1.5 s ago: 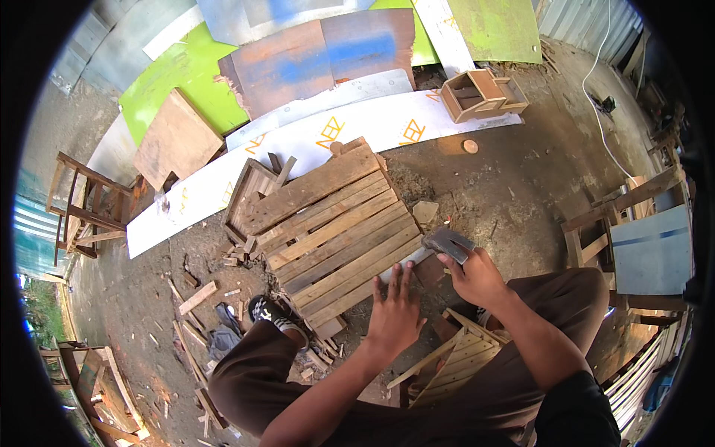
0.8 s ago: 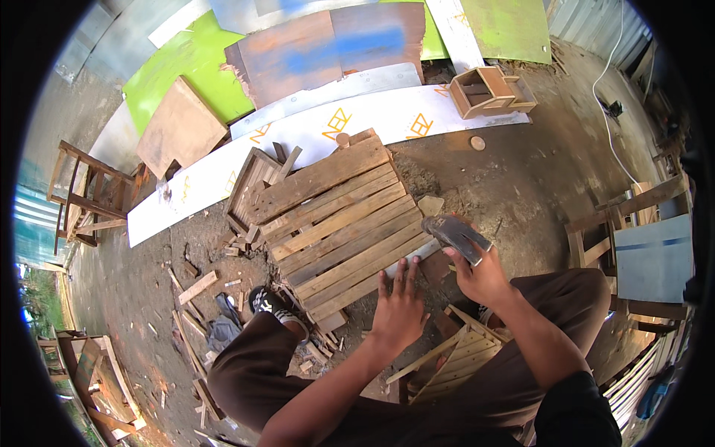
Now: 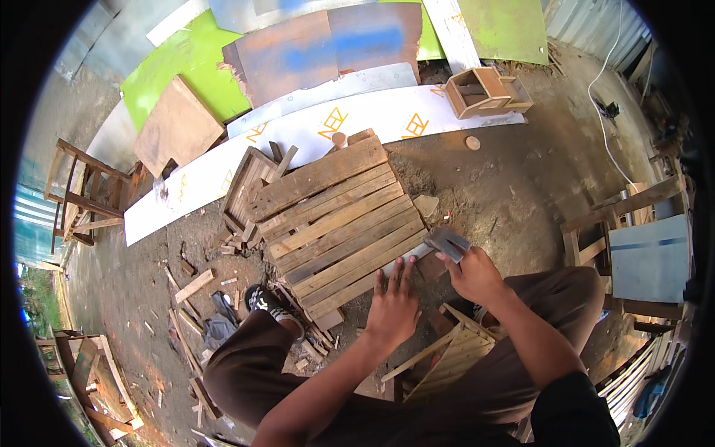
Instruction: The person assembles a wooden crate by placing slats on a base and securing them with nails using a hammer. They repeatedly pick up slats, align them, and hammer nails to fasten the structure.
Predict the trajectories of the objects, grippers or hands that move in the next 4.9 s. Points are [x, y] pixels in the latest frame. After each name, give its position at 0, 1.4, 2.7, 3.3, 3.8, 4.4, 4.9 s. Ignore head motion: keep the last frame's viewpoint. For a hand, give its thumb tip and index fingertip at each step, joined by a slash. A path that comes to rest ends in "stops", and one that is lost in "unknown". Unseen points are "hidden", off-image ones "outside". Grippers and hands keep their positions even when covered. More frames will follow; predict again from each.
claw hammer with wooden handle: [450, 247] [454, 232] [454, 253] [457, 238] [432, 248] [445, 237] [438, 240]
left hand: [418, 311]/[407, 287] [404, 274]/[406, 263] [401, 272]/[399, 257] [374, 247]/[371, 242] [322, 324]/[325, 330] [352, 322]/[352, 327] [344, 330]/[340, 332]
right hand: [443, 254]/[443, 236] [430, 240]/[436, 240] [431, 260]/[437, 259] [442, 232]/[444, 239] [419, 246]/[423, 248] [438, 231]/[440, 238] [429, 233]/[433, 242]

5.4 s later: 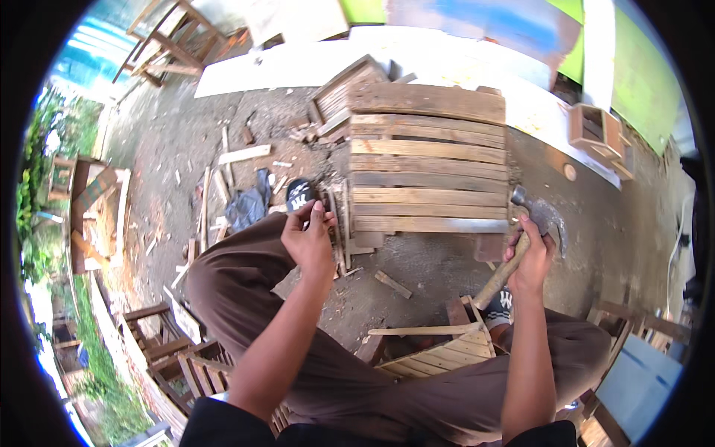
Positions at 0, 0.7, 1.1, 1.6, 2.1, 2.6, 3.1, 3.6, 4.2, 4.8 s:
claw hammer with wooden handle: [527, 232] [566, 249] [561, 246] [561, 251] [525, 254] [517, 254] [525, 254] [533, 250] [531, 248] [522, 248]
small metal nail: [314, 209] [495, 217] hidden hidden hidden [491, 225] [495, 226] [495, 227] hidden hidden
left hand: [320, 209]/[319, 207] [495, 216]/[496, 211] [484, 223]/[492, 221] [485, 227]/[492, 223] [485, 231]/[491, 220] [487, 233]/[492, 219] [483, 233]/[491, 220] [482, 237]/[492, 226] [465, 240]/[485, 228] [454, 242]/[483, 233]
right hand: [524, 214]/[520, 223] [565, 231]/[557, 235] [558, 230]/[551, 236] [560, 236]/[552, 242] [515, 256]/[517, 248] [506, 267]/[518, 240] [509, 262]/[525, 233] [518, 254]/[521, 247] [517, 253]/[518, 245] [508, 257]/[511, 249]

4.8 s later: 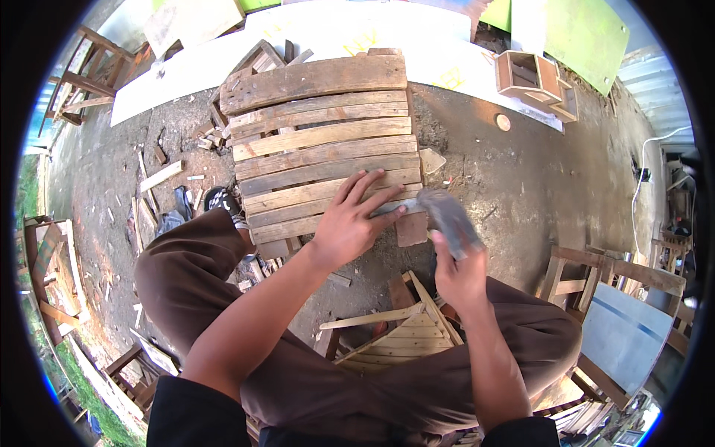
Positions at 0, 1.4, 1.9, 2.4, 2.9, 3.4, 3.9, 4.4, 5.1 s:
claw hammer with wooden handle: [450, 223] [457, 203] [462, 209] [444, 199] [441, 203] [439, 204] [445, 206] [466, 216] [457, 218]
right hand: [434, 237]/[437, 226] [442, 217]/[445, 206] [439, 220]/[444, 206] [416, 200]/[424, 195] [413, 202]/[421, 198] [417, 203]/[425, 190] [423, 203]/[424, 203] [456, 214]/[450, 222] [445, 216]/[445, 209]

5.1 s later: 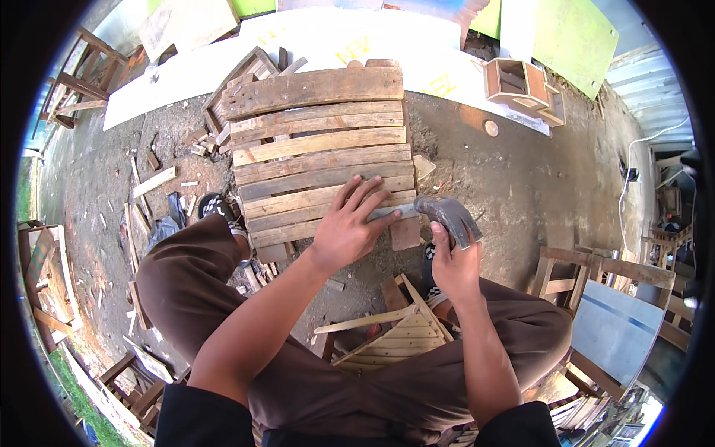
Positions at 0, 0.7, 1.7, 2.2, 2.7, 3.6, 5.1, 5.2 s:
claw hammer with wooden handle: [449, 221] [448, 220] [456, 220] [453, 214] [449, 227] [502, 229] [426, 232] [447, 226]
left hand: [370, 233]/[399, 215] [372, 234]/[400, 215] [381, 229]/[394, 217] [386, 226]/[383, 219] [386, 227]/[385, 219] [385, 226]/[382, 221] [383, 223]/[377, 208] [383, 223]/[377, 205]
right hand: [438, 219]/[437, 213] [432, 222]/[437, 204] [425, 224]/[435, 197] [436, 218]/[441, 203] [430, 231]/[433, 218] [471, 241]/[475, 226] [418, 230]/[422, 218] [429, 228]/[434, 217]

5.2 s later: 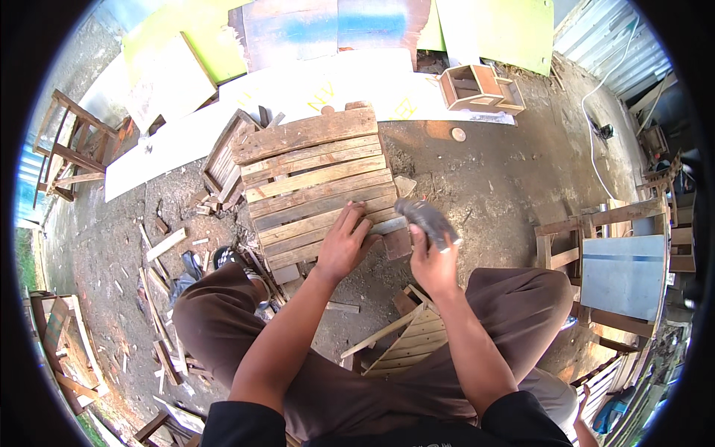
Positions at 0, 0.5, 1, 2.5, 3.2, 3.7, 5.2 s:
claw hammer with wooden handle: [429, 225] [435, 227] [464, 206] [433, 175] [422, 176] [492, 207] [373, 244]
left hand: [377, 238]/[368, 224] [365, 232]/[359, 200] [299, 223]/[269, 197] [289, 252]/[263, 225] [288, 244]/[265, 219] [283, 230]/[265, 234] [218, 329]/[218, 317]
right hand: [414, 230]/[416, 220] [418, 231]/[423, 221] [463, 204]/[449, 214] [427, 164]/[425, 184] [418, 155]/[416, 169] [502, 193]/[489, 195] [363, 219]/[367, 222]

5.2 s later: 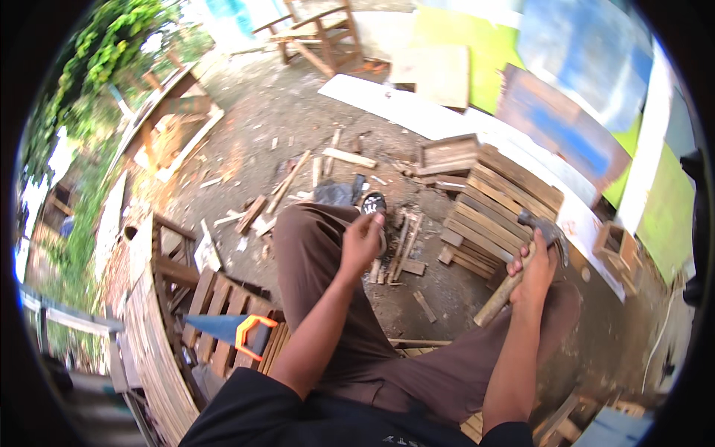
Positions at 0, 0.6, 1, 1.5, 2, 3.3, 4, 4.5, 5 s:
claw hammer with wooden handle: [530, 248] [491, 238] [469, 249] [465, 280] [473, 296] [409, 254] [539, 215] [573, 235] [581, 258]
long thin wooden slat: [288, 182] [288, 182] [288, 182] [288, 182] [288, 182] [302, 174] [384, 77] [433, 152] [441, 197]
left hand: [380, 217]/[382, 215] [374, 201]/[371, 183] [331, 143]/[331, 139] [317, 217]/[314, 205] [317, 220]/[317, 215] [287, 198]/[281, 199] [352, 116]/[363, 112] [451, 184]/[452, 177] [479, 229]/[472, 224]
right hand: [539, 228]/[535, 235] [494, 222]/[491, 234] [464, 242]/[464, 261] [454, 283]/[455, 283] [464, 301]/[465, 307] [404, 251]/[406, 256] [543, 206]/[542, 205] [569, 223]/[568, 229] [580, 245]/[579, 252]

